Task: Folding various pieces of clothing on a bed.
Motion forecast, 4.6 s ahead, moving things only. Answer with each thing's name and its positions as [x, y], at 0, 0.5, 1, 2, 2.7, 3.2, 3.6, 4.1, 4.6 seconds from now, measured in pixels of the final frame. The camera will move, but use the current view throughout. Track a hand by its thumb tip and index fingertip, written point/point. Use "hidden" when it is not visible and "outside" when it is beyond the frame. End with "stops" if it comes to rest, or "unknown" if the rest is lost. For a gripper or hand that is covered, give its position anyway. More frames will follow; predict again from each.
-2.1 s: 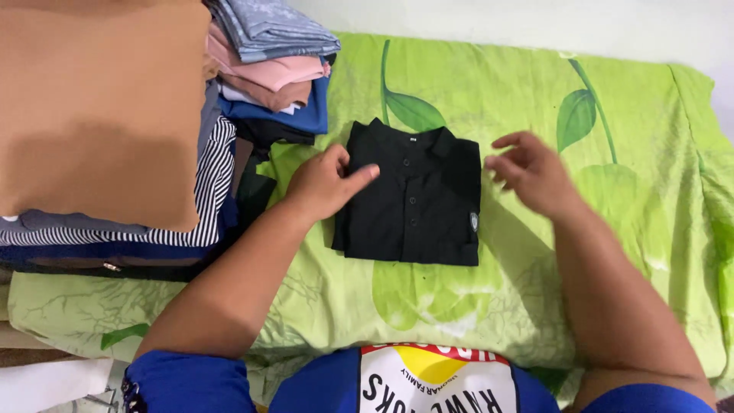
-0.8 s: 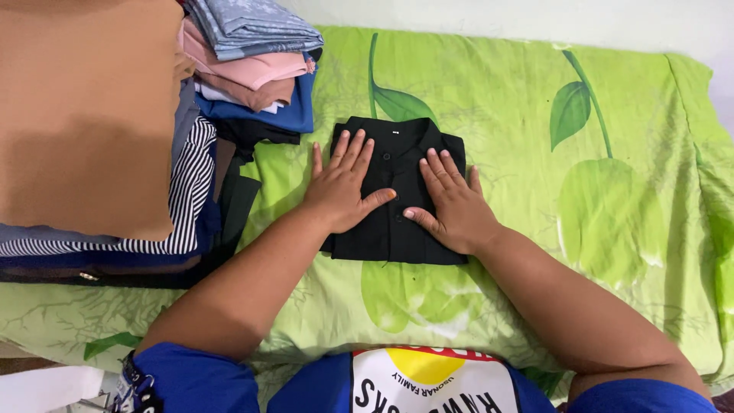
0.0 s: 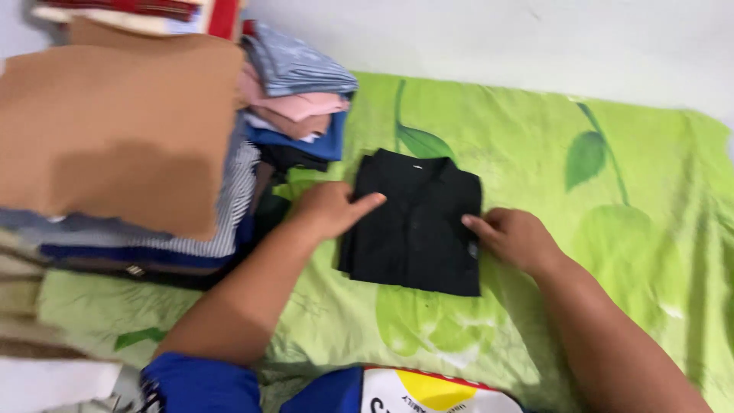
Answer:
black buttoned polo shirt: [414, 225] [424, 214] [431, 212] [61, 91] [95, 126] stops
small stack of folded blue and pink clothes: [296, 101] [296, 101] [296, 101] [296, 101] [296, 101] [296, 101] [296, 101] [302, 101] [294, 83]
left hand: [381, 200]/[345, 206] [398, 218]/[382, 186] [392, 197]/[402, 183] outside [131, 128]/[127, 88] [119, 125]/[104, 78] [332, 114]/[314, 54] [278, 117]/[252, 103] [282, 108]/[288, 107]
right hand: [468, 218]/[485, 233] [471, 221]/[478, 196] [484, 202]/[469, 193] [202, 96]/[222, 44] [128, 163]/[124, 103] [206, 234]/[194, 174] [342, 259]/[329, 222] [339, 112]/[337, 59] [290, 133]/[282, 86]

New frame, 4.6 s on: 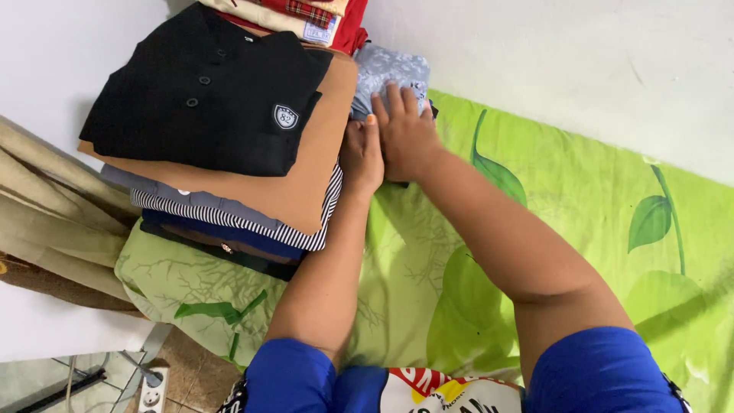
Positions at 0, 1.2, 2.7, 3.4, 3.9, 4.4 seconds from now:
small stack of folded blue and pink clothes: [392, 98] [397, 116] hidden hidden [413, 134] [413, 134]
left hand: [371, 118]/[370, 117] [409, 161]/[387, 122] outside outside outside outside
right hand: [373, 142]/[377, 98] [436, 289]/[425, 257] outside outside unknown

